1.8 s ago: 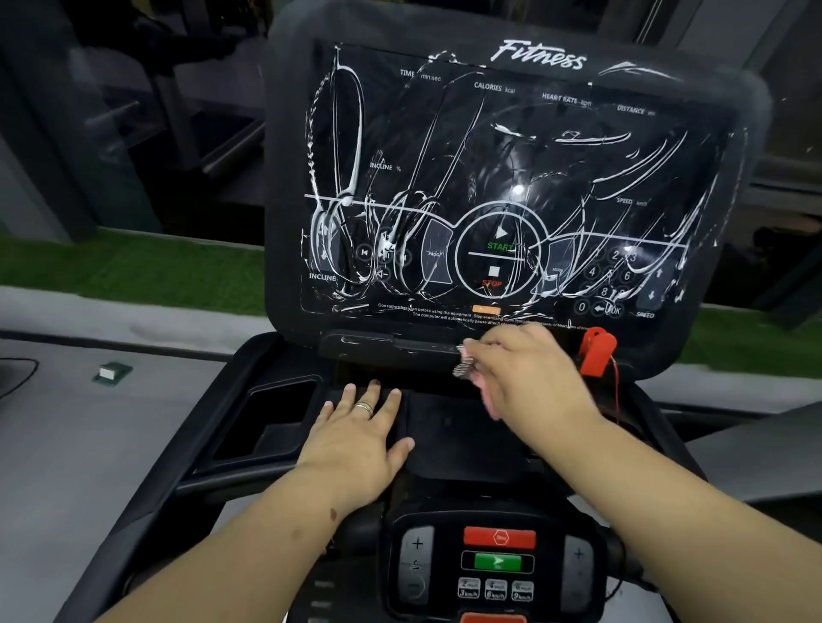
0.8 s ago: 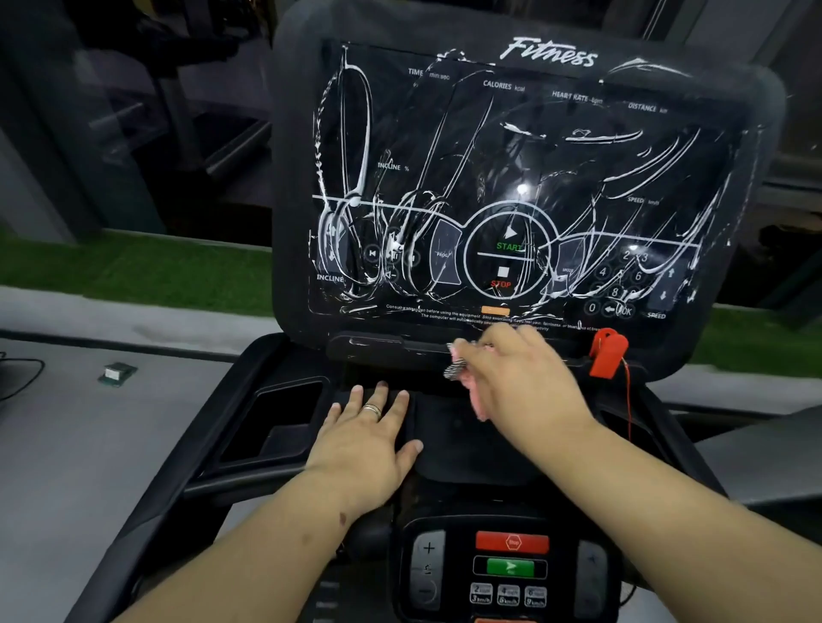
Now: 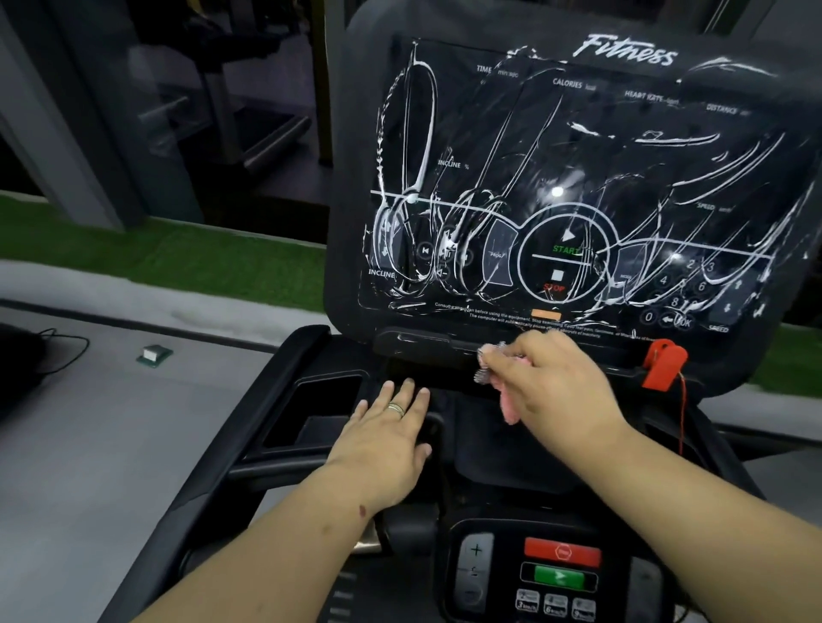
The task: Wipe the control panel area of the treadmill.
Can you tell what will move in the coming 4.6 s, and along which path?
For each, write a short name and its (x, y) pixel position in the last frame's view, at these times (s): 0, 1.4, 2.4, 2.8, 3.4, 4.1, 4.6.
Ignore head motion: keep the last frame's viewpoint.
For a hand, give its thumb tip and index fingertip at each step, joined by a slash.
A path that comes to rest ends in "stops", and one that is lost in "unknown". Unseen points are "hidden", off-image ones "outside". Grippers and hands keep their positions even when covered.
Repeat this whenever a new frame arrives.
pink cloth with patterned trim: (498, 382) (467, 375) (440, 371) (414, 367) (419, 366) (406, 363) (436, 367)
left hand: (427, 438)/(425, 381) (430, 442)/(424, 381) (392, 433)/(387, 381) (378, 441)/(347, 389) stops
right hand: (508, 367)/(490, 351) (478, 371)/(454, 347) (443, 359)/(428, 344) (418, 368)/(400, 349) (425, 364)/(410, 354) (420, 363)/(393, 349) (449, 354)/(420, 349)

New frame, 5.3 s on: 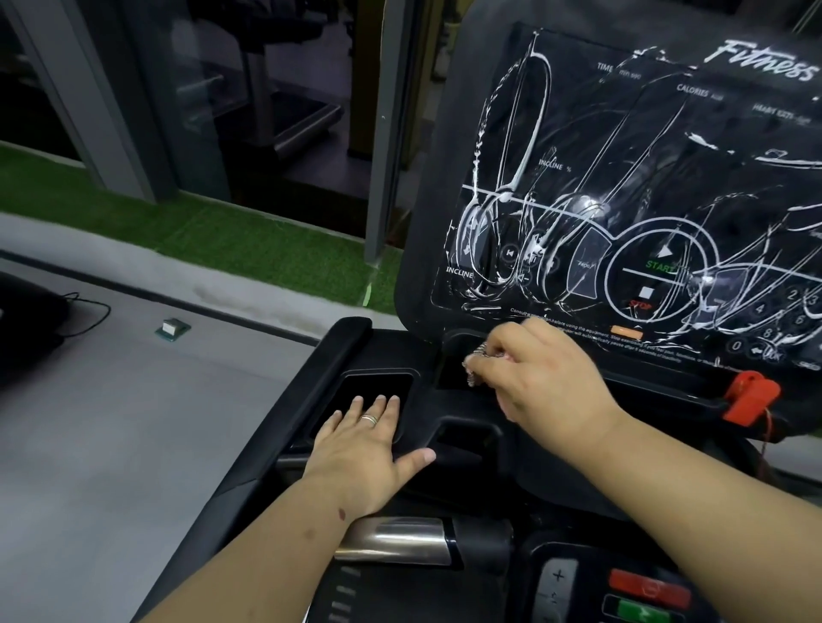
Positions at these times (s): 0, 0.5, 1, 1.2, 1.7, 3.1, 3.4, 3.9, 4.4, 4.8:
pink cloth with patterned trim: (484, 367) (479, 375) (562, 396) (539, 392) (567, 395) (542, 372) (602, 396) (623, 404) (693, 423) (670, 418)
left hand: (430, 447)/(395, 391) (435, 449)/(400, 388) (433, 441)/(446, 386) (442, 443)/(471, 392) (488, 436)/(468, 390) (490, 443)/(471, 391) (493, 442)/(472, 390) (501, 432)/(472, 389) (558, 453)/(513, 396) (596, 474)/(552, 417)
right hand: (499, 352)/(476, 358) (479, 358)/(465, 345) (565, 380)/(551, 369) (544, 374)/(527, 363) (570, 366)/(554, 363) (531, 328)/(524, 329) (595, 361)/(592, 362) (630, 396)/(610, 404) (692, 425)/(689, 431) (671, 407)/(666, 418)

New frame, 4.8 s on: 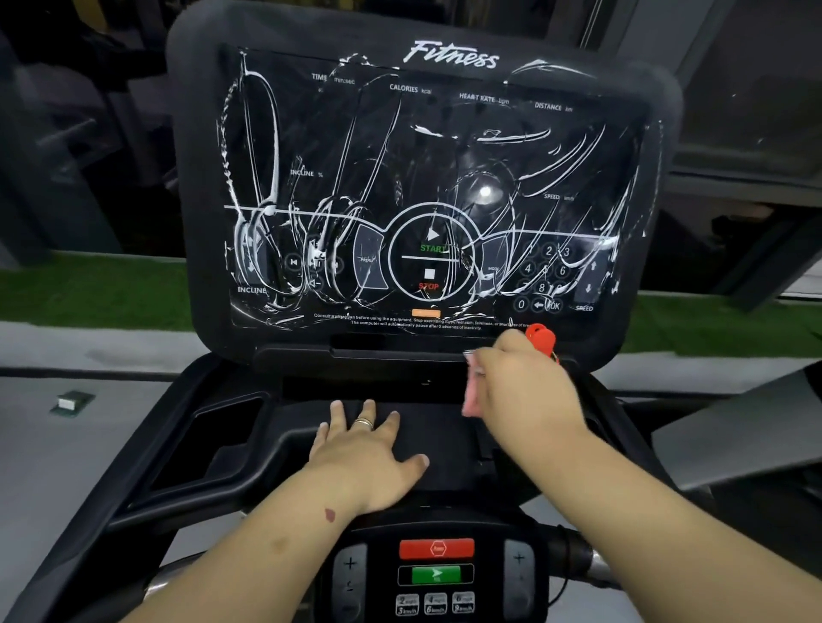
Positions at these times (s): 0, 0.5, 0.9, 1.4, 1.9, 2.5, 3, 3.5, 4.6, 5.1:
pink cloth with patterned trim: (474, 383) (425, 381) (438, 376) (444, 376) (433, 378) (430, 381) (424, 380) (433, 381) (496, 384) (455, 385)
right hand: (473, 373)/(472, 384) (422, 380)/(428, 376) (427, 385)/(442, 369) (426, 373)/(443, 362) (434, 377)/(419, 351) (439, 378)/(424, 356) (419, 371)/(411, 358) (430, 377)/(420, 368) (487, 373)/(496, 367) (476, 374)/(470, 375)

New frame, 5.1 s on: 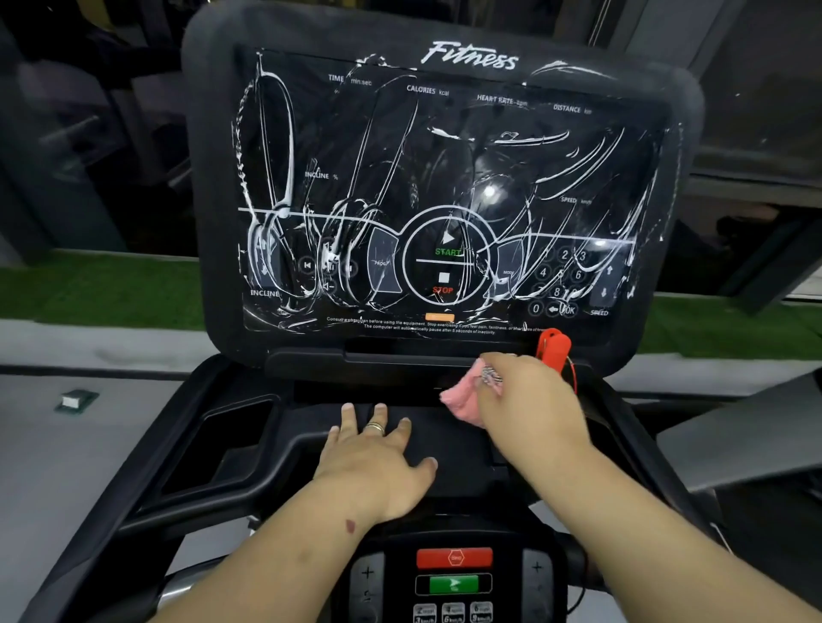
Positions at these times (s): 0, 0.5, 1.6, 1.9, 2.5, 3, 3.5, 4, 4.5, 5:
pink cloth with patterned trim: (469, 390) (472, 390) (468, 392) (507, 394) (477, 470) (466, 444) (469, 493) (454, 496) (505, 500) (444, 378)
left hand: (434, 454)/(407, 411) (433, 454)/(407, 412) (418, 451)/(404, 411) (411, 453)/(401, 410) (408, 455)/(403, 409) (408, 455)/(403, 410) (400, 457)/(403, 410) (387, 463)/(402, 412) (389, 458)/(397, 404) (366, 416)/(386, 394)
right hand: (490, 379)/(484, 380) (490, 380)/(472, 362) (485, 375)/(464, 354) (513, 382)/(500, 359) (479, 462)/(463, 457) (472, 428)/(460, 425) (455, 496)/(457, 499) (427, 507)/(443, 505) (482, 496)/(486, 503) (439, 382)/(438, 366)

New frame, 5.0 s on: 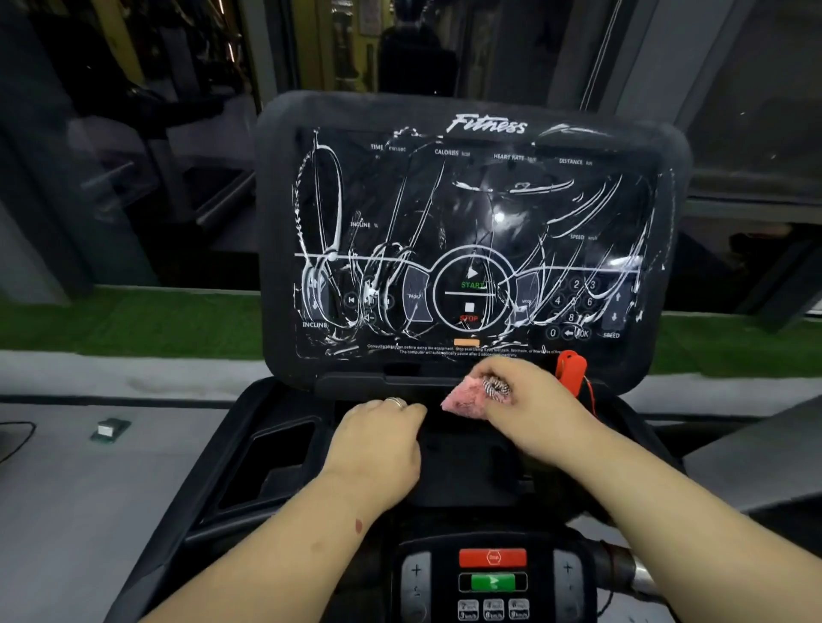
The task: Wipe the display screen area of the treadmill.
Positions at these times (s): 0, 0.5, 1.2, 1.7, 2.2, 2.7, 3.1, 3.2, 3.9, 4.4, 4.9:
pink cloth with patterned trim: (474, 396) (474, 310) (576, 171) (537, 150) (558, 159) (530, 160) (533, 167) (565, 166) (562, 165) (537, 166) (554, 154)
left hand: (404, 432)/(420, 412) (403, 353)/(426, 324) (451, 166)/(460, 99) (462, 150)/(467, 94) (467, 143)/(472, 95) (474, 134)/(487, 84) (475, 137)/(486, 87) (478, 134)/(489, 84) (477, 139)/(487, 86) stops
right hand: (470, 399)/(468, 385) (496, 326)/(473, 298) (601, 145)/(565, 167) (551, 165)/(540, 165) (585, 145)/(556, 165) (562, 158)/(539, 136) (573, 155)/(542, 124) (605, 155)/(577, 118) (600, 157)/(577, 125) (563, 164)/(538, 148) (577, 144)/(552, 147)

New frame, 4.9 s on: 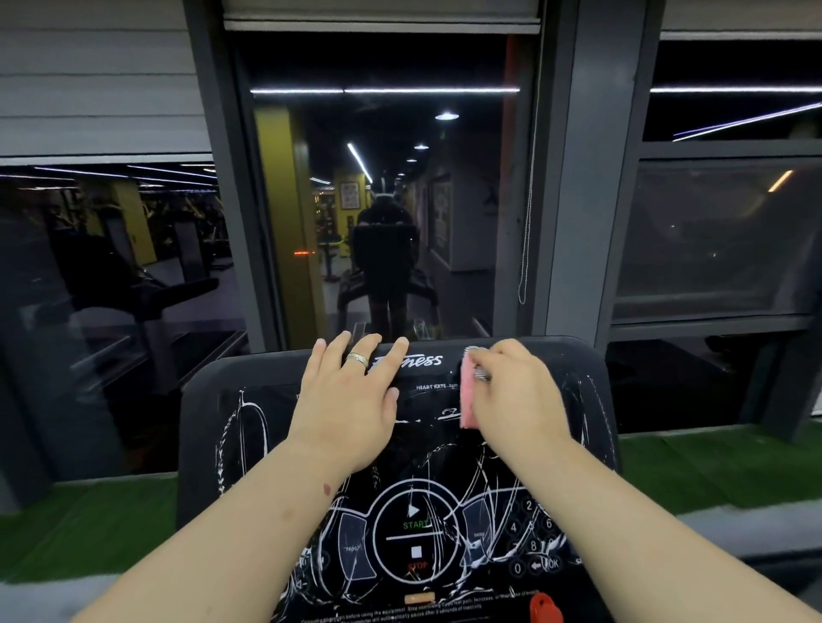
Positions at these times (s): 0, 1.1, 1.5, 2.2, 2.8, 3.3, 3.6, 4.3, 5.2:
pink cloth with patterned trim: (470, 387) (489, 390) (509, 386) (509, 385) (521, 389) (474, 392) (451, 397) (471, 398) (471, 408)
right hand: (488, 377)/(467, 379) (507, 384)/(490, 382) (522, 366)/(504, 371) (529, 378)/(507, 383) (551, 384)/(522, 378) (503, 389)/(475, 381) (470, 391)/(447, 396) (484, 375)/(466, 388) (481, 383)/(462, 392)

